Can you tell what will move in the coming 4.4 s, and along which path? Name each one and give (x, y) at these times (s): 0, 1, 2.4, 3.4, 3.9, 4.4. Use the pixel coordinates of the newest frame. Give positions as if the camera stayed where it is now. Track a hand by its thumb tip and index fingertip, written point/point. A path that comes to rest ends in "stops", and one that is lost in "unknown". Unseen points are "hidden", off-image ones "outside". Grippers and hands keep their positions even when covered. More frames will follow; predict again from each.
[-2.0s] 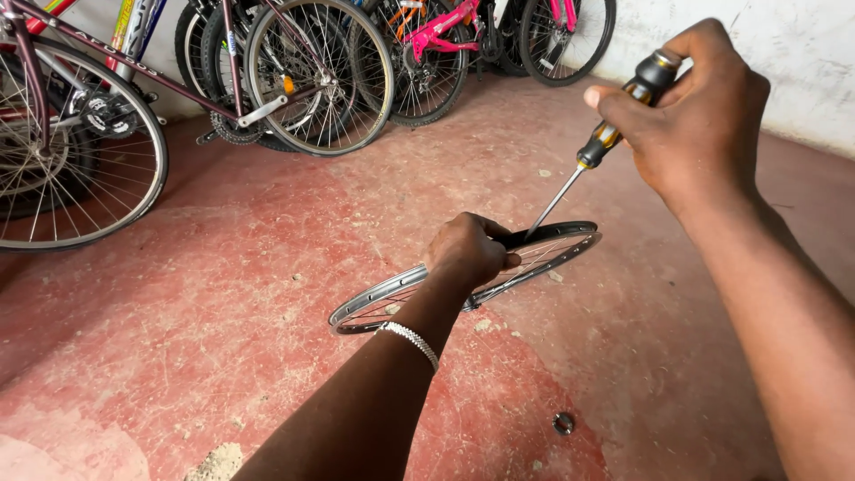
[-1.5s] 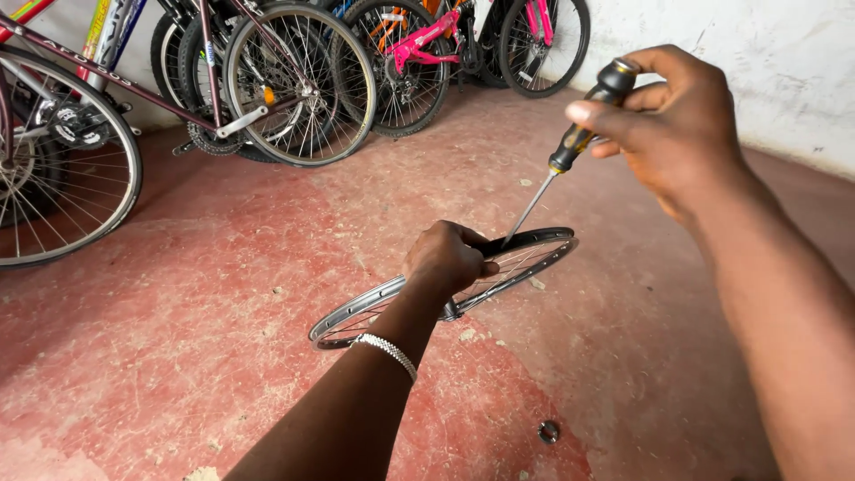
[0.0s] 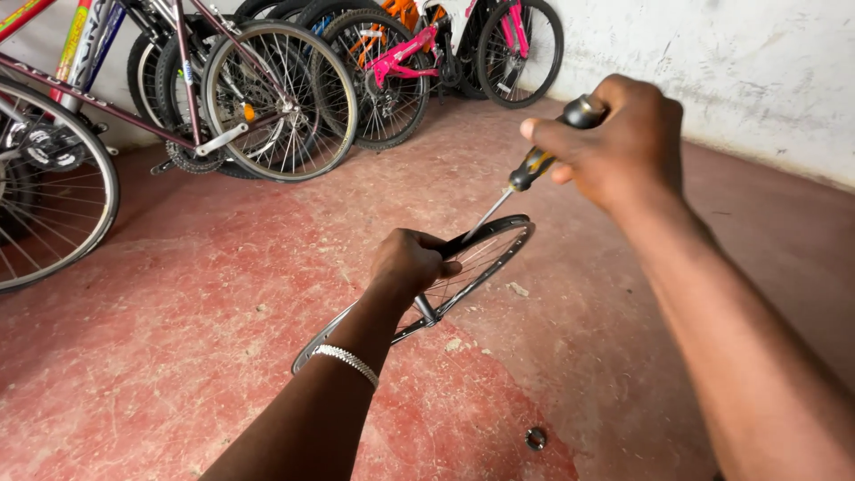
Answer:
black spoked bicycle wheel without tire: (417, 297) (420, 302) (382, 290) (407, 290) stops
black and yellow screwdriver: (526, 174) (511, 193) (512, 196) (484, 181) stops
left hand: (457, 269)/(452, 257) (453, 293)/(459, 285) (411, 277)/(418, 266) (437, 274)/(439, 252) (437, 265)/(441, 253) (443, 267)/(445, 257)
right hand: (538, 134)/(574, 129) (500, 155)/(542, 154) (527, 148)/(564, 156) (477, 152)/(515, 142) (504, 159)/(488, 86) (461, 139)/(496, 105)

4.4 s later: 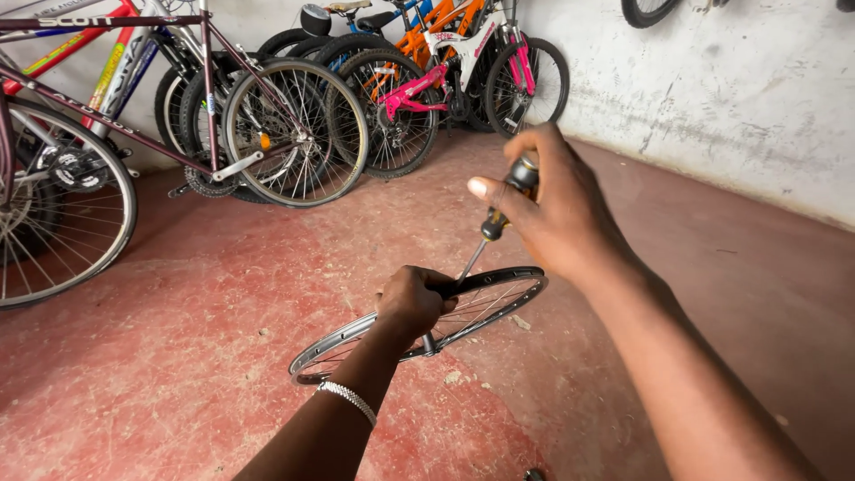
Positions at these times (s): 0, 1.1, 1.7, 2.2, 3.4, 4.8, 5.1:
black and yellow screwdriver: (494, 223) (505, 228) (511, 235) (517, 247) (525, 232) stops
right hand: (480, 186)/(513, 156) (536, 211)/(520, 183) (527, 225)/(538, 202) (522, 209)/(562, 217) (532, 215)/(551, 199) (518, 220)/(566, 146) (538, 208)/(542, 144)

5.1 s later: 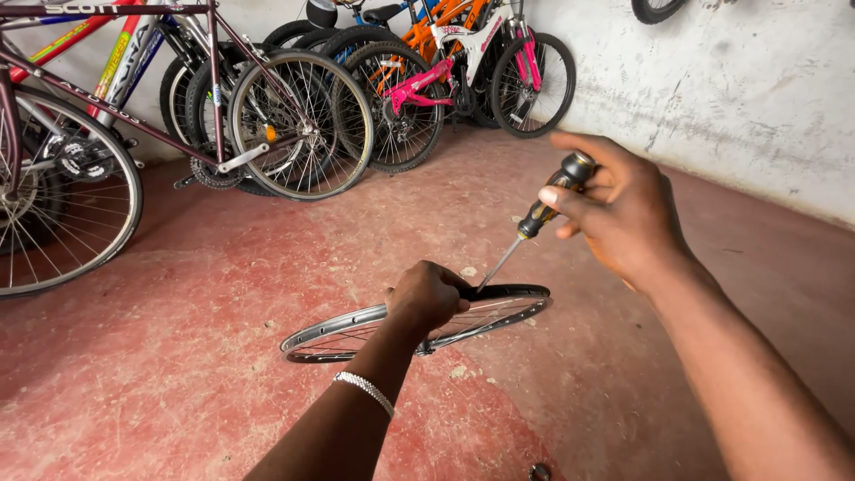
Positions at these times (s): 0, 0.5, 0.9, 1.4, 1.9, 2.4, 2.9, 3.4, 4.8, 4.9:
black spoked bicycle wheel without tire: (418, 326) (418, 326) (419, 325) (417, 327) (417, 324) (413, 330) (397, 313) (405, 321) (457, 319) (458, 319)
black and yellow screwdriver: (532, 224) (543, 236) (537, 224) (550, 238) (547, 233) (540, 229) (554, 220) (550, 226) (543, 227) (541, 227)
left hand: (462, 306)/(467, 296) (462, 303)/(469, 296) (450, 293)/(472, 286) (447, 291)/(470, 288) (447, 289)/(465, 283) (475, 298)/(464, 285) (431, 280)/(428, 272) (462, 289)/(457, 277) (482, 301)/(488, 281) (483, 301)/(489, 280)
right hand: (549, 203)/(554, 138) (557, 173)/(600, 200) (553, 180)/(571, 158) (574, 160)/(619, 213) (560, 198)/(578, 189) (539, 198)/(587, 194) (571, 194)/(584, 203) (558, 201)/(571, 207) (546, 223)/(550, 199) (545, 226)/(549, 203)

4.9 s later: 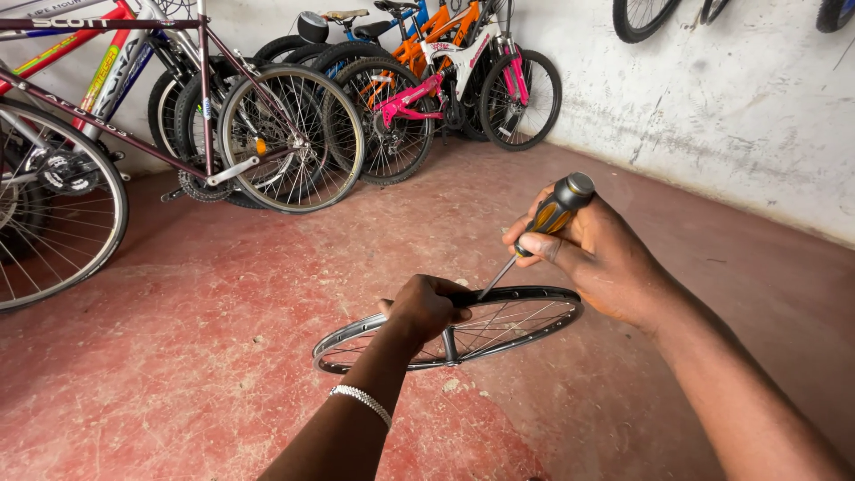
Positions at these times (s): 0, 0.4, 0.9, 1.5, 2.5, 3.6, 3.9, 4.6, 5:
black spoked bicycle wheel without tire: (448, 333) (450, 332) (449, 332) (451, 331) (448, 332) (438, 328) stops
black and yellow screwdriver: (528, 242) (522, 238) (539, 231) (521, 234) (541, 231) (556, 221) (538, 229) (518, 237) (515, 240)
left hand: (472, 315)/(478, 294) (478, 316)/(481, 294) (472, 311)/(479, 300) (475, 313)/(479, 299) (481, 307)/(484, 298) (458, 311)/(455, 296) (450, 311)/(461, 294) (459, 325)/(465, 304) (459, 322)/(468, 301)
right hand: (531, 241)/(535, 218) (506, 245)/(539, 214) (520, 233)/(587, 142) (520, 252)/(524, 177) (542, 200)/(585, 174) (549, 214)/(553, 207) (536, 218)/(537, 217) (517, 217)/(524, 200) (515, 225)/(514, 214)

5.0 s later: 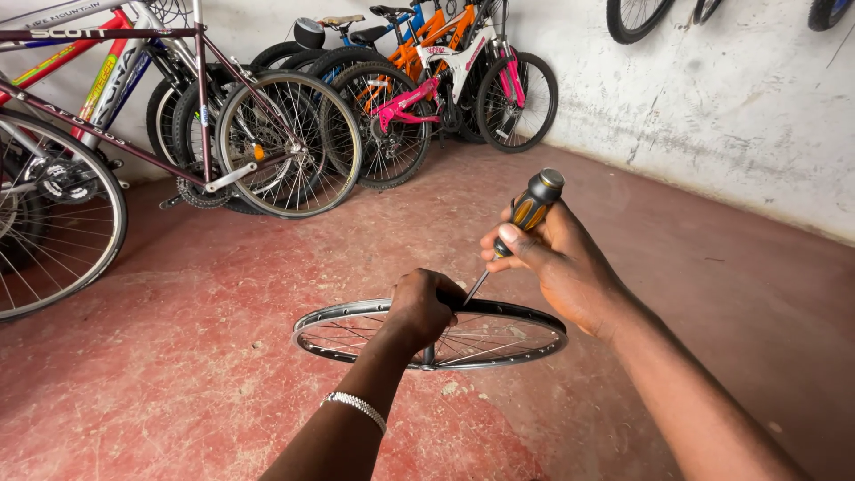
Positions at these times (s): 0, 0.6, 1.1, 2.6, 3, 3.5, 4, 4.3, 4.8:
black spoked bicycle wheel without tire: (430, 335) (429, 335) (423, 335) (426, 335) (428, 333) (431, 335) (417, 332) (405, 330) (399, 341)
black and yellow screwdriver: (508, 242) (511, 241) (531, 231) (529, 231) (523, 228) (523, 229) (540, 226) (538, 230) (499, 242)
left hand: (456, 325)/(464, 304) (455, 323)/(463, 303) (466, 324)/(464, 302) (463, 312)/(461, 295) (462, 306)/(460, 291) (468, 317)/(466, 300) (429, 300)/(449, 289) (442, 304)/(431, 292) (435, 320)/(452, 312)
right hand: (507, 227)/(507, 216) (508, 223)/(509, 215) (535, 208)/(538, 202) (527, 212)/(532, 205) (510, 217)/(530, 205) (506, 214)/(549, 219) (547, 209)/(575, 193) (543, 211)/(561, 203) (493, 226)/(505, 215)

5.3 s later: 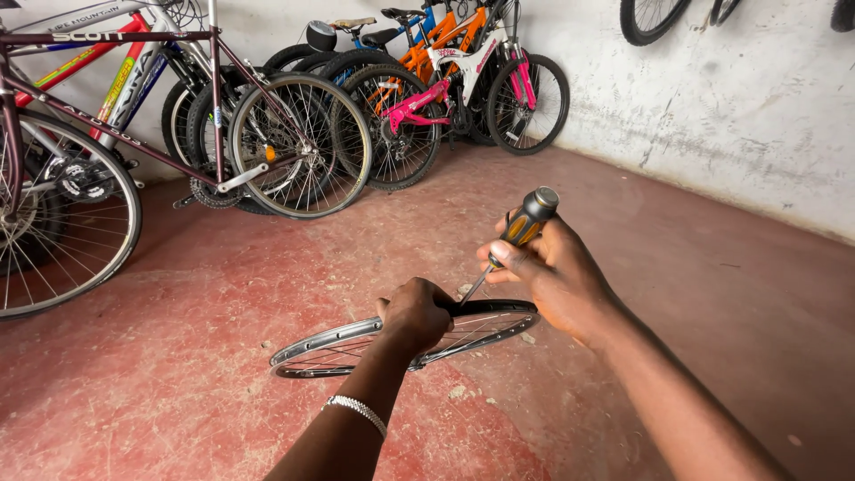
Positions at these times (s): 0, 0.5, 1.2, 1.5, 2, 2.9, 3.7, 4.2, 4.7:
black spoked bicycle wheel without tire: (409, 341) (409, 340) (413, 340) (413, 339) (417, 338) (448, 340) (449, 342) (444, 347) (442, 346)
black and yellow screwdriver: (504, 250) (518, 275) (516, 264) (524, 261) (529, 255) (526, 265) (522, 270) (517, 262) (525, 249)
left hand: (446, 322)/(462, 315) (445, 322)/(464, 317) (453, 325)/(470, 317) (451, 322)/(471, 315) (450, 315)/(475, 308) (476, 332)/(481, 311) (471, 329)/(481, 312) (470, 326)/(480, 310) (473, 326)/(489, 314)
right hand: (499, 245)/(500, 229) (520, 290)/(510, 268) (520, 280)/(504, 253) (531, 275)/(517, 249) (536, 268)/(522, 239) (538, 278)/(518, 256) (537, 281)/(516, 257) (521, 281)/(509, 259) (503, 237)/(541, 239)

